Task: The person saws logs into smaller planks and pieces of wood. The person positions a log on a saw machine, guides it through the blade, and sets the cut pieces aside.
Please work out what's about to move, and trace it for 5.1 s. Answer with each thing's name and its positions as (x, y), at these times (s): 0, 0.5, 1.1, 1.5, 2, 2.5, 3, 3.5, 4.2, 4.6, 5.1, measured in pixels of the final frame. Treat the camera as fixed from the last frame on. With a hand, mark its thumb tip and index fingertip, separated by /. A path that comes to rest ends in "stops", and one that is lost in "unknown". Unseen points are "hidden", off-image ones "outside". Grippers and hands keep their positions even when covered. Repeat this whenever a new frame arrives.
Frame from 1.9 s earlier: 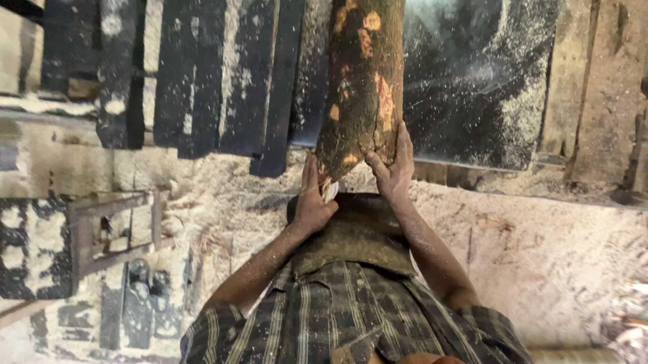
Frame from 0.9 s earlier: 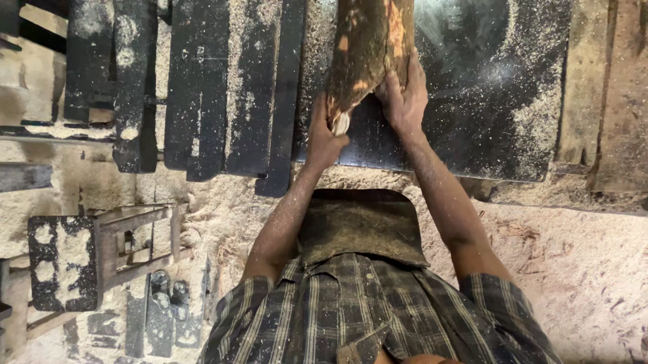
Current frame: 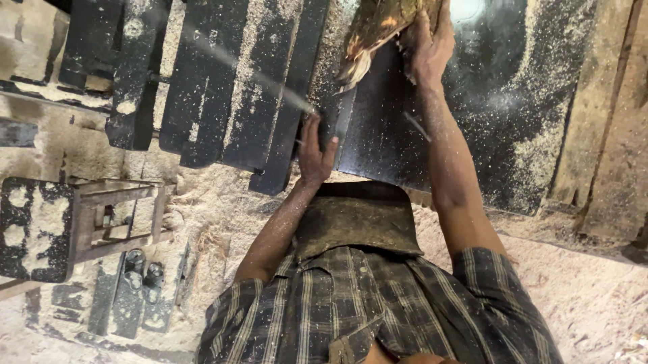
thick brown log with orange patches: (385, 18) outside (355, 18) (339, 54) (320, 101) (384, 179) (391, 170) (378, 151) (414, 107) (425, 82) (415, 71)
dark bark-covered wood slab: hidden hidden hidden (475, 105) (520, 130) (570, 157) stops
left hand: (333, 137)/(316, 117) (340, 132)/(319, 105) (389, 193)/(375, 151) (367, 155)/(346, 117) (308, 232)/(319, 221) (283, 299)/(295, 292) (293, 291)/(305, 280) (290, 275)/(294, 265) (339, 289)/(329, 243) (348, 237)/(329, 186) (340, 219)/(318, 178)
right hand: (423, 17)/outside outside (533, 62)/(564, 57) (465, 74)/(503, 30) (303, 180)/(326, 149) (367, 289)/(403, 238) (375, 270)/(415, 223) (367, 251)/(409, 209) (387, 204)/(422, 177) (391, 233)/(415, 187) (385, 221)/(407, 190)

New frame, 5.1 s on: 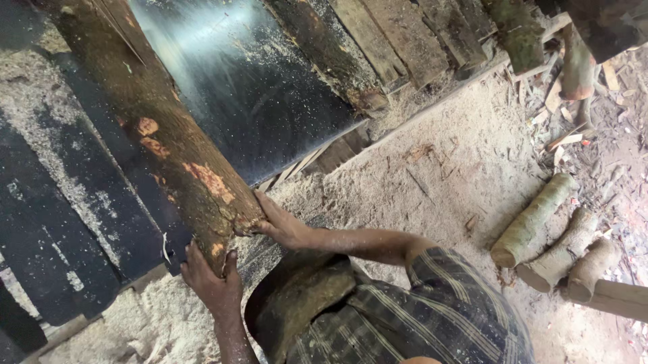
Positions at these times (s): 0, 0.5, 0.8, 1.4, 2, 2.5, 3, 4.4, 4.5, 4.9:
thick brown log with orange patches: (162, 121) (173, 142) (174, 174) (136, 162) hidden hidden hidden hidden hidden hidden
dark bark-covered wood slab: (326, 53) (326, 53) (326, 53) (326, 53) (302, 92) (269, 137) (233, 218) (146, 180) (142, 179) (101, 156)
dark wooden saw guide board: (127, 172) (127, 172) (127, 172) (127, 172) (127, 172) (127, 172) (132, 225) (79, 191) stops
left hand: (236, 252)/(192, 244) (243, 265)/(197, 254) (229, 252)/(180, 248) (165, 215)/(115, 204) (106, 162)/(43, 160) (211, 287)/(158, 294) (153, 213)/(102, 237) (241, 280)/(209, 247) (243, 285)/(216, 252) (192, 246)/(174, 221)
right hand: (258, 223)/(259, 187) (269, 238)/(265, 203) (251, 227)/(244, 195) (184, 184)/(185, 150) (291, 106)/(299, 62) (272, 175)/(288, 128) (290, 317)/(291, 247) (249, 265)/(222, 209) (239, 254)/(214, 203) (196, 221)/(176, 180)

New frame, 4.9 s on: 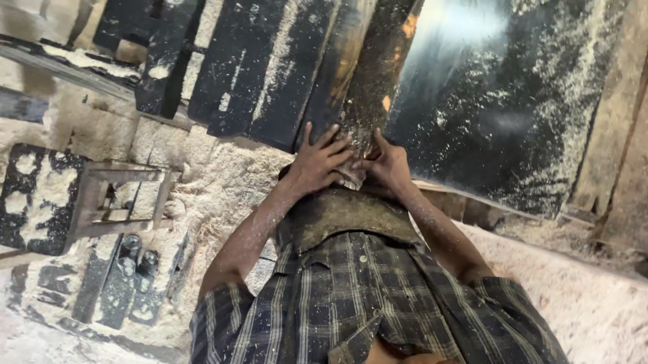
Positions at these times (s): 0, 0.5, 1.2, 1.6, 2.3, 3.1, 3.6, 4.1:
dark bark-covered wood slab: (380, 71) (376, 51) (397, 45) (401, 35) hidden hidden hidden hidden
slim mossy log: hidden hidden hidden hidden outside (561, 235) (510, 202) (474, 180)
left hand: (338, 179)/(349, 152) (345, 164)/(348, 127) (365, 80)/(365, 83) (376, 183)/(368, 148) (457, 225)/(454, 185) (467, 248)/(465, 208) (446, 260)/(446, 218) (433, 226)/(430, 208)
right hand: (358, 166)/(379, 128) (353, 143)/(372, 118) (379, 99)/(394, 83) (425, 199)/(457, 176) (631, 327)/(637, 321) (507, 260)/(477, 239) (442, 250)/(430, 243) (464, 235)/(470, 226)

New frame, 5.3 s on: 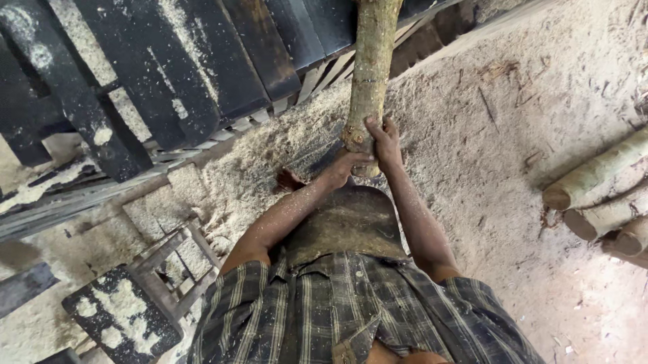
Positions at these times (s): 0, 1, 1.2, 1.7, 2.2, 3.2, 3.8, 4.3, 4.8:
slim mossy log: (373, 71) (274, 9) outside outside outside (363, 65) (331, 94) (315, 75) (298, 53)
left hand: (357, 154)/(375, 157) (250, 104)/(194, 52) (227, 78)/(174, 21) (216, 43)/outside (213, 33)/outside (385, 182)/(352, 131) (365, 183)/(368, 171) (363, 165)/(334, 140) (327, 127)/(307, 109)
right hand: (368, 121)/(387, 119) (258, 53)/(279, 21) (239, 29)/(277, 11) (235, 3)/outside outside (361, 124)/(376, 84) (362, 197)/(377, 133) (346, 148)/(359, 99) (318, 114)/(332, 67)

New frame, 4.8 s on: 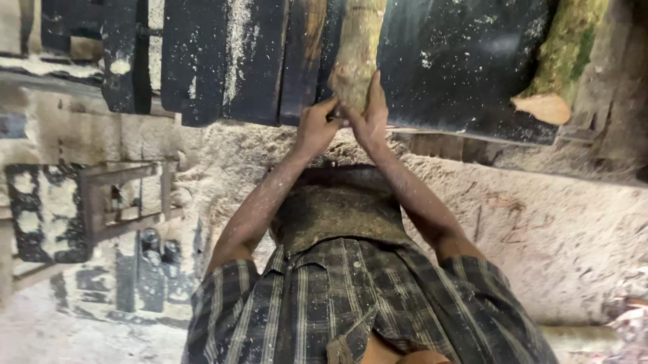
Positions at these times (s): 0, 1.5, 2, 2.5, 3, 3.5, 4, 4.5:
slim mossy log: (359, 40) (362, 13) hidden hidden hidden hidden hidden hidden
curved yellow-green mossy log: (565, 53) hidden (435, 150) (396, 173) (393, 183) (382, 132) (377, 55) outside
left hand: (344, 119)/(336, 94) (350, 148)/(346, 118) (399, 195)/(405, 184) (380, 222)/(373, 191) (387, 276)/(366, 220) (378, 234)/(364, 188) (369, 170)/(356, 132) (362, 107)/(357, 82)

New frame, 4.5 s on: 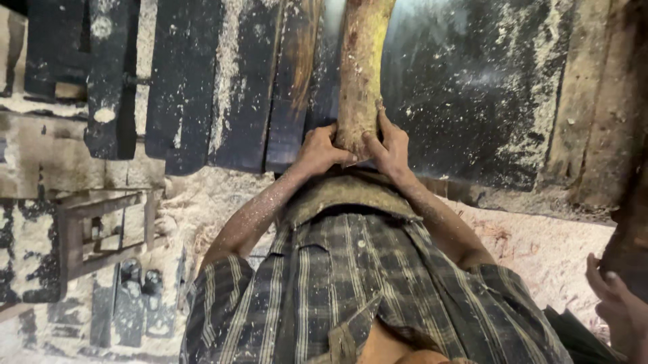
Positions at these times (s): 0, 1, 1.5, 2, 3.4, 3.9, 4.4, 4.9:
curved yellow-green mossy log: (362, 66) (371, 52) outside hidden (449, 77) (444, 85) (408, 109) (377, 113)
left hand: (350, 160)/(345, 135) (316, 87)/(299, 58) (281, 91)/(257, 63) (278, 95)/(261, 72) (390, 94)/(407, 46) (408, 102)/(402, 74) (373, 196)/(372, 163) (359, 211)/(350, 192)
right hand: (364, 139)/(379, 109) (387, 16)/(389, 3) outside outside/(522, 3) (386, 145)/(405, 130) (419, 162)/(438, 152) (391, 181)/(412, 152) (371, 204)/(392, 165)

